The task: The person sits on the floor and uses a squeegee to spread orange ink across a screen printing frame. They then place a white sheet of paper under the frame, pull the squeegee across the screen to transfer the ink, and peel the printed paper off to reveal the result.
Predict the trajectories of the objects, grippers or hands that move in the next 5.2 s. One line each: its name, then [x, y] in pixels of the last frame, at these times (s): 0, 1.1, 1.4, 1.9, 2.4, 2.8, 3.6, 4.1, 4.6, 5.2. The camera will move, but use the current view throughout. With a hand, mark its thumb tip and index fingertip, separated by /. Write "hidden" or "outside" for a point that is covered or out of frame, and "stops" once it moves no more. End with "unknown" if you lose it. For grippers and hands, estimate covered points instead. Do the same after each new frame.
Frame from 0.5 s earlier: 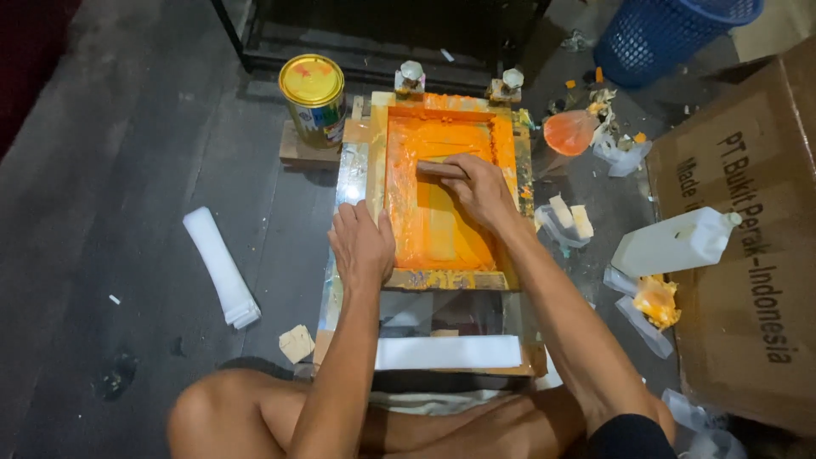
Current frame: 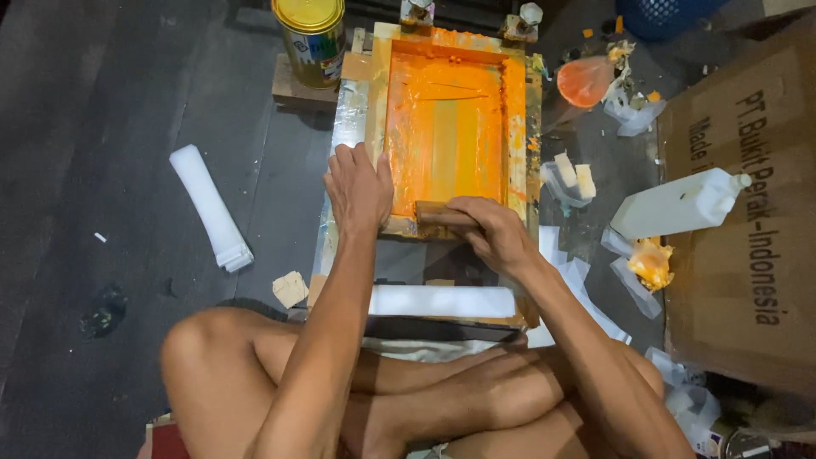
wooden squeegee: [445, 215] [444, 212] [442, 215] [447, 116] [447, 217] [452, 149] [448, 217] [453, 148] [445, 172] [449, 193]
right hand: [456, 219]/[444, 211] [455, 219]/[445, 207] [456, 220]/[442, 211] [455, 124]/[450, 110] [464, 224]/[447, 212] [453, 160]/[443, 147] [461, 221]/[448, 212] [470, 158]/[457, 145] [454, 179]/[440, 170] [467, 203]/[452, 190]

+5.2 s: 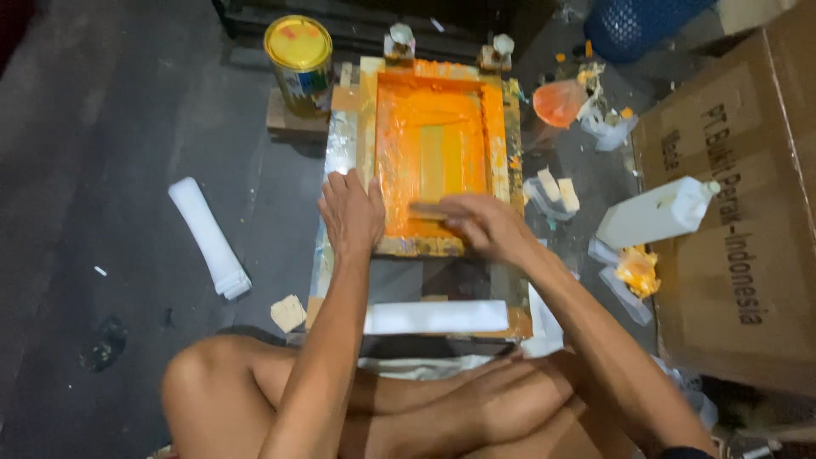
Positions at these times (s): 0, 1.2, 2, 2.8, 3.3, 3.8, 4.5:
wooden squeegee: [437, 210] [435, 230] [435, 222] [438, 133] [434, 225] [433, 215] [431, 203]
right hand: [455, 219]/[440, 207] [447, 236]/[433, 225] [444, 225]/[433, 218] [447, 142]/[437, 128] [444, 227]/[433, 222] [434, 224]/[416, 215] [437, 207]/[426, 200]

